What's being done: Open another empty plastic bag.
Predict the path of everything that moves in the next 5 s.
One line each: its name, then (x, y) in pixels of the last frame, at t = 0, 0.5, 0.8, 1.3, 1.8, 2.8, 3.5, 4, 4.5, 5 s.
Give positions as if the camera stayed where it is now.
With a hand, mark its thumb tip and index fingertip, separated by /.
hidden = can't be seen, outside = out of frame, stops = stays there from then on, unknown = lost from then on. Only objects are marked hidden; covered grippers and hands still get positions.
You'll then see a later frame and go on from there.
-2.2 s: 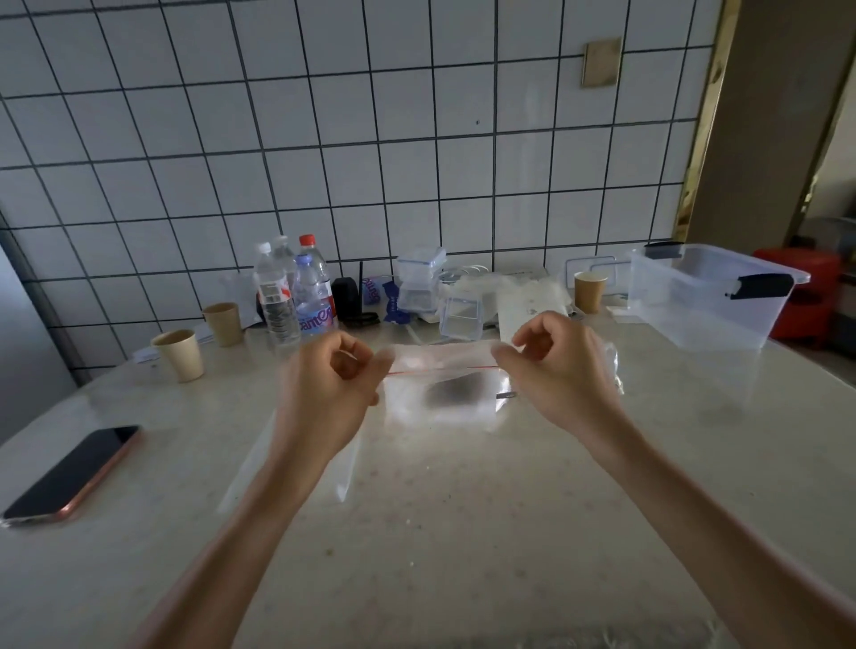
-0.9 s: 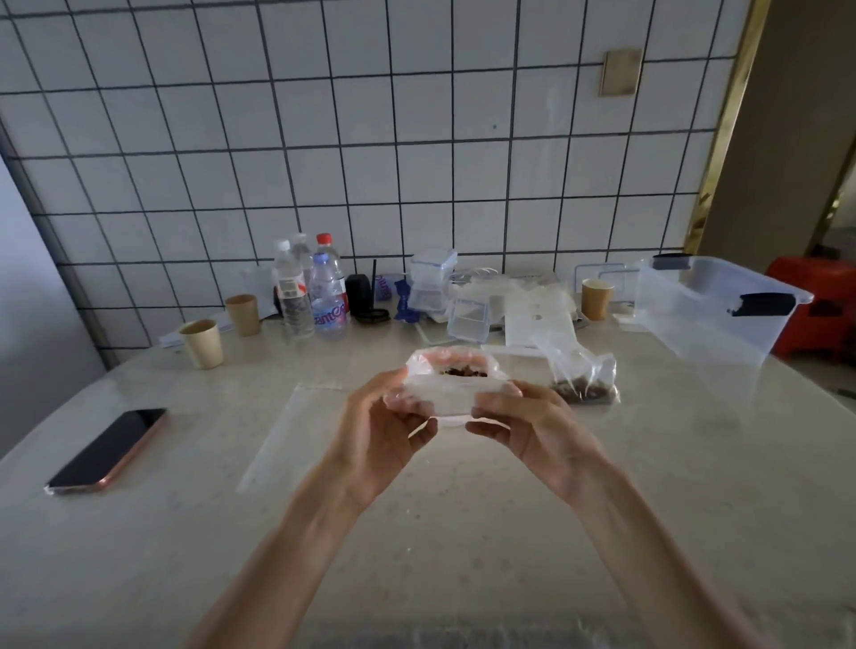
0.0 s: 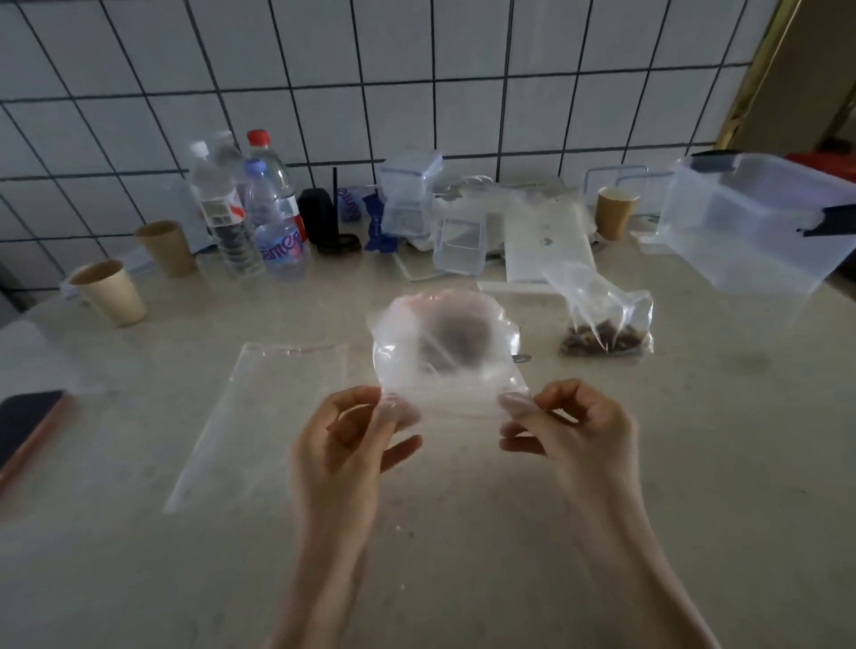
small clear zip bag with red seal: (452, 375) (466, 409) (466, 425) (480, 409) (466, 408) (456, 434) (471, 430) (468, 477) (466, 494) (476, 487)
left hand: (393, 403)/(383, 401) (406, 427)/(418, 424) (403, 428)/(391, 458) (464, 475)/(403, 479) (408, 424)/(392, 435) (426, 459)/(406, 462) (391, 452)/(426, 433) (444, 451)/(471, 447) (451, 529)/(447, 455) (471, 491)/(474, 465)
right hand: (504, 397)/(536, 413) (534, 402)/(515, 411) (529, 415)/(555, 450) (522, 478)/(533, 463) (519, 431)/(548, 445) (494, 451)/(490, 432) (536, 432)/(528, 415) (518, 444)/(463, 463) (476, 509)/(474, 472) (488, 505)/(474, 462)

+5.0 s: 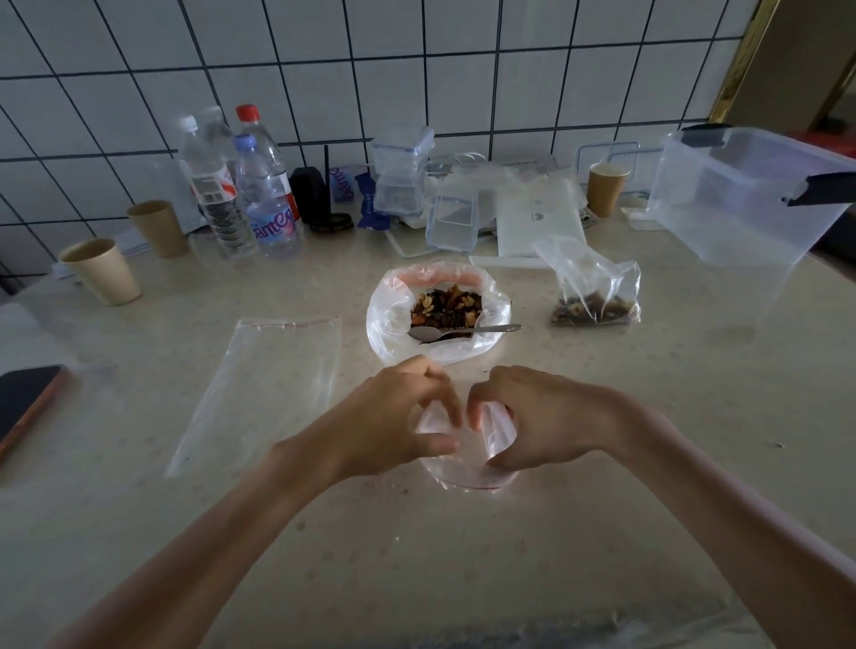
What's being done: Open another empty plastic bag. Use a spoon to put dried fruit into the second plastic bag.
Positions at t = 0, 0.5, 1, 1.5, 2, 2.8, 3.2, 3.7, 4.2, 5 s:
small clear zip bag with red seal: (468, 448) (466, 427) (465, 418) (463, 413) (463, 413) (463, 413) (463, 413) (463, 413) (463, 413) (459, 395)
metal spoon: (463, 331) (463, 331) (463, 331) (463, 331) (452, 308) (457, 327) (466, 313) (464, 304) (480, 287) (493, 329)
left hand: (462, 450)/(465, 426) (453, 451)/(443, 409) (458, 424)/(445, 386) (390, 301)/(362, 295) (408, 301)/(407, 312) (402, 301)/(407, 295) (405, 299)/(409, 293) (406, 296)/(406, 292) (416, 293)/(392, 271) (446, 365)/(437, 375)
right hand: (479, 464)/(465, 424) (474, 440)/(475, 403) (471, 422)/(477, 398) (497, 323)/(525, 320) (460, 300)/(453, 310) (494, 299)/(475, 318) (498, 304)/(476, 311) (501, 298)/(477, 302) (528, 278)/(502, 283) (527, 261)/(512, 303)

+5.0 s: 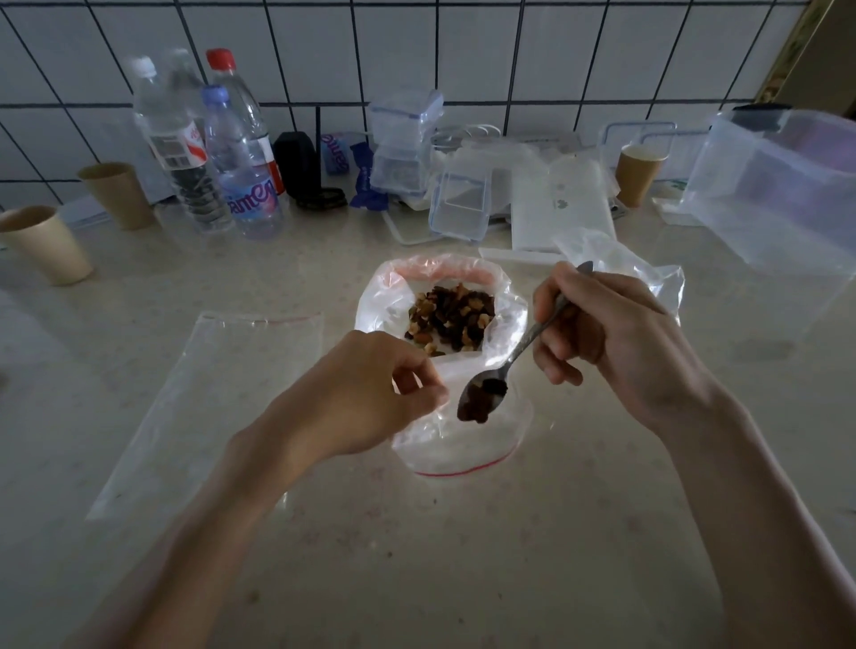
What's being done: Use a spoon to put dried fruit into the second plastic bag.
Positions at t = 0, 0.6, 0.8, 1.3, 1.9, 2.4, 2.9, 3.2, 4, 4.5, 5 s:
metal spoon: (514, 356) (508, 313) (487, 336) (505, 312) (478, 320) (491, 305) (503, 302) (510, 300) (496, 345) (494, 330) (474, 339)
left hand: (448, 387)/(436, 399) (446, 353)/(424, 368) (402, 293)/(361, 299) (404, 320)/(389, 338) (404, 319)/(398, 322) (388, 299)/(367, 282) (395, 325)/(380, 322) (429, 397)/(407, 410) (412, 388)/(410, 399) (395, 304)/(345, 295) (406, 337)/(415, 325)
right hand: (561, 266)/(538, 319) (567, 266)/(534, 297) (534, 288)/(507, 320) (527, 297)/(496, 317) (507, 322)/(480, 319) (530, 308)/(504, 302) (544, 297)/(510, 298) (564, 280)/(525, 289) (567, 286)/(544, 318) (544, 303)/(514, 317) (527, 316)/(502, 320)

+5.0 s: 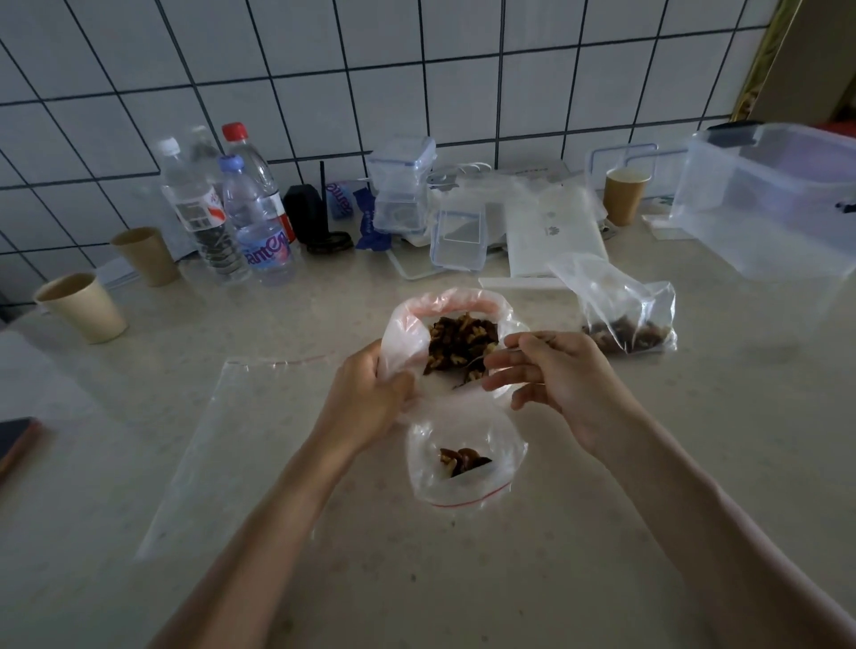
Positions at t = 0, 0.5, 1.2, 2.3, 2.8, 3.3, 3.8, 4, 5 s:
metal spoon: (479, 365) (489, 343) (506, 328) (520, 402) (505, 379) (502, 349) (479, 364) (482, 361) (500, 324)
left hand: (415, 369)/(423, 356) (408, 353)/(415, 339) (401, 327)/(377, 319) (418, 429)/(426, 433) (423, 434)/(422, 444) (392, 337)/(362, 326) (412, 347)/(411, 351) (422, 346)/(416, 342) (408, 339)/(394, 337)
right hand: (527, 341)/(504, 346) (524, 338)/(500, 340) (548, 316)/(520, 323) (519, 312)/(527, 372) (544, 288)/(525, 343) (554, 303)/(528, 334) (516, 335)/(492, 356) (514, 338)/(491, 350) (543, 318)/(512, 320)

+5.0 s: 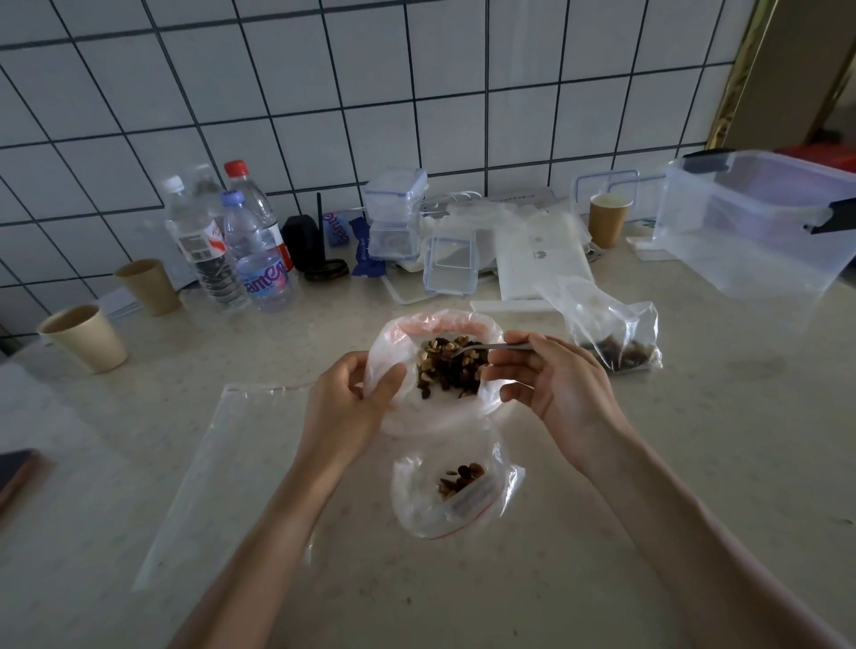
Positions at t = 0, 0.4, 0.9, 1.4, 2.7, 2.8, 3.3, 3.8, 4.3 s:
metal spoon: (490, 347) (497, 341) (479, 414) (458, 454) (467, 379) (469, 376) (484, 365) (484, 355) (498, 346)
left hand: (401, 363)/(388, 361) (385, 393)/(364, 393) (413, 451)/(414, 463) (406, 449)/(406, 456) (413, 344)/(415, 348) (415, 343)/(420, 343) (416, 341)/(420, 340) (402, 333)/(410, 340) (397, 349)/(381, 339)
right hand: (531, 340)/(501, 343) (544, 322)/(514, 334) (505, 339)/(491, 383) (464, 384)/(463, 433) (504, 359)/(483, 369) (504, 361)/(483, 366) (506, 361)/(483, 362) (525, 350)/(497, 352) (542, 337)/(512, 341)

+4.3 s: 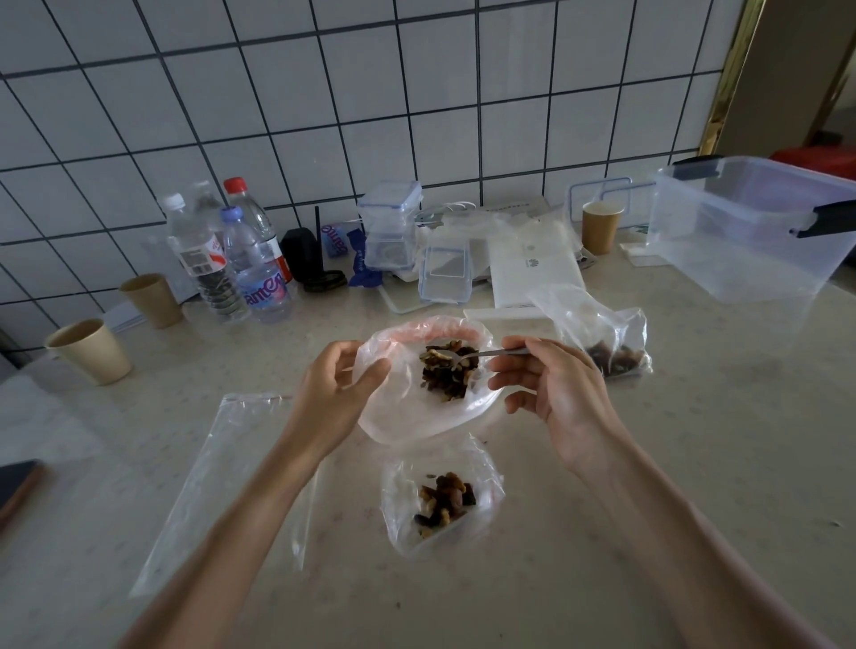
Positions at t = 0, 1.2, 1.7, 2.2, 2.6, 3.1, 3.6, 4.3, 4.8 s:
metal spoon: (487, 353) (475, 398) (480, 386) (495, 374) (478, 375) (473, 372) (479, 366) (488, 350) (472, 408)
left hand: (388, 358)/(373, 348) (394, 436)/(393, 450) (394, 370)/(351, 361) (419, 374)/(394, 353) (421, 379)/(403, 348) (413, 355)/(404, 347) (403, 350)/(395, 339) (379, 390)/(374, 376) (405, 453)/(407, 467)
right hand: (530, 344)/(500, 349) (524, 312)/(504, 361) (524, 343)/(503, 370) (521, 336)/(510, 363) (489, 353)/(482, 369) (488, 360)/(477, 369) (510, 355)/(486, 365) (534, 320)/(505, 341) (499, 333)/(485, 380)

